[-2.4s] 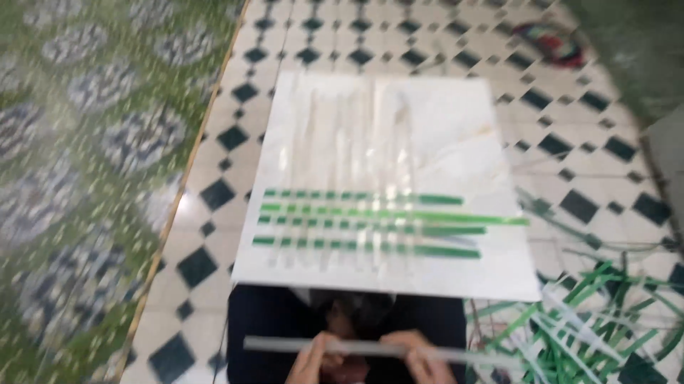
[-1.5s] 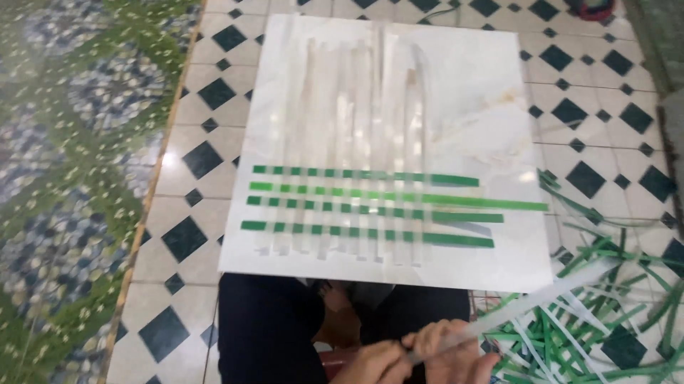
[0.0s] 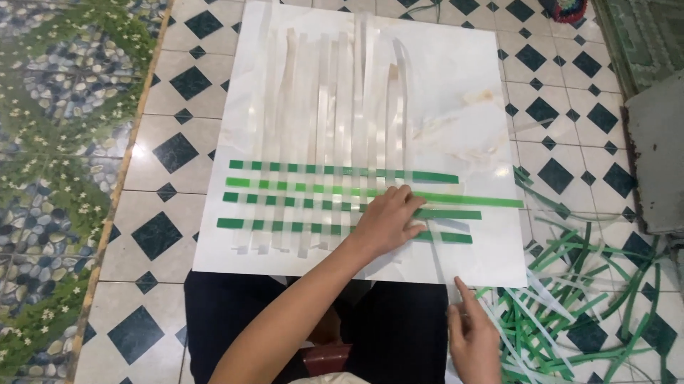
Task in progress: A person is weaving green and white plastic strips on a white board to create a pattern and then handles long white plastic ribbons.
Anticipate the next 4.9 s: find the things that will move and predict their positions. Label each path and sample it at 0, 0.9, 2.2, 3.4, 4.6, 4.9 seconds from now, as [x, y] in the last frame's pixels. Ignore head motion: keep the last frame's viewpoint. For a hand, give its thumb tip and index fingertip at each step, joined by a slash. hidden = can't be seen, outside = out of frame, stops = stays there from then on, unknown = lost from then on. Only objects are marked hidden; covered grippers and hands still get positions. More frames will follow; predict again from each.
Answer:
long translucent white plastic strip: [454, 293] [456, 275] [450, 242] [428, 233] [420, 209] [425, 187]
left hand: [423, 228]/[422, 202] [425, 236]/[423, 200] [417, 199]/[435, 158] [398, 200]/[427, 183] [423, 222]/[423, 183] [408, 198]/[421, 182]
right hand: [454, 310]/[457, 280] [456, 287]/[461, 265] [446, 251]/[452, 230] [439, 299]/[442, 289] [426, 311]/[434, 299] [433, 294]/[436, 286]

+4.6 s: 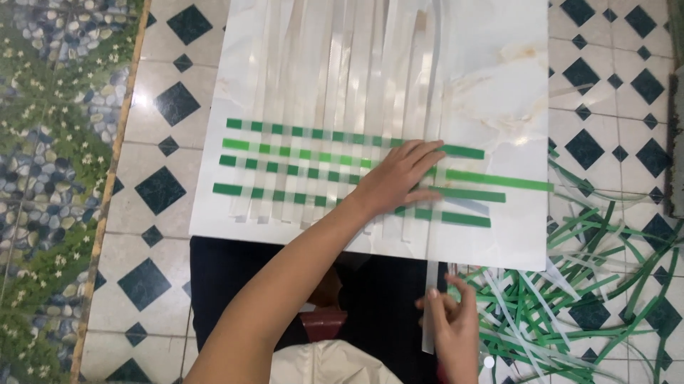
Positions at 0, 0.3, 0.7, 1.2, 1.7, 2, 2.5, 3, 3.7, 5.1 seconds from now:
long translucent white plastic strip: [437, 183] [445, 159] [442, 129] [434, 124] [430, 118] [434, 108] [439, 124] [439, 125] [441, 127] [436, 122]
left hand: [439, 198]/[444, 155] [425, 170]/[441, 152] [426, 170]/[440, 152] [425, 170]/[439, 150] [425, 169]/[438, 151] [424, 170]/[438, 153] [428, 173]/[434, 144] [432, 180]/[434, 155] [429, 181]/[436, 162] [403, 170]/[436, 148]
right hand: [433, 293]/[443, 279] [444, 276]/[447, 268] [445, 259]/[464, 245] [426, 236]/[438, 225] [429, 236]/[435, 225] [427, 233]/[448, 223] [421, 239]/[445, 226] [431, 235]/[440, 219] [431, 243]/[435, 226] [438, 241]/[437, 227]

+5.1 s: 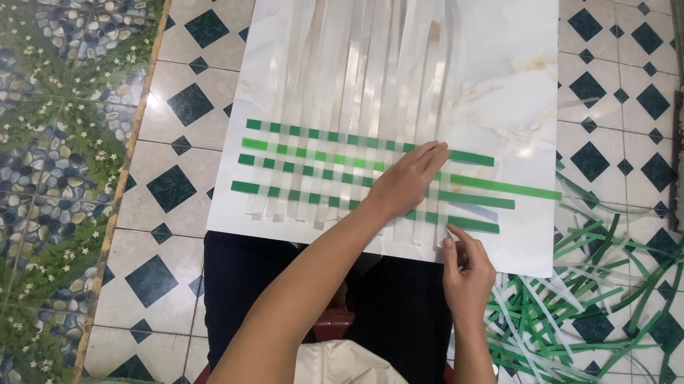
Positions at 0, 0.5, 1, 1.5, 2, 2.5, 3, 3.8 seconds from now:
long translucent white plastic strip: [450, 126] [451, 131] [454, 137] [453, 139] [454, 133] stops
left hand: [415, 173]/[448, 152] [427, 178]/[444, 168] [433, 180]/[446, 170] [433, 182]/[447, 172] [441, 178]/[446, 172] [424, 183]/[441, 164] [436, 178]/[460, 169] [436, 176]/[458, 161]
right hand: [449, 241]/[448, 229] [444, 243]/[444, 227] [439, 243]/[443, 226] [452, 243]/[456, 218] [449, 245]/[449, 230] [434, 280]/[424, 294] [452, 282]/[445, 306] [447, 281]/[428, 293]

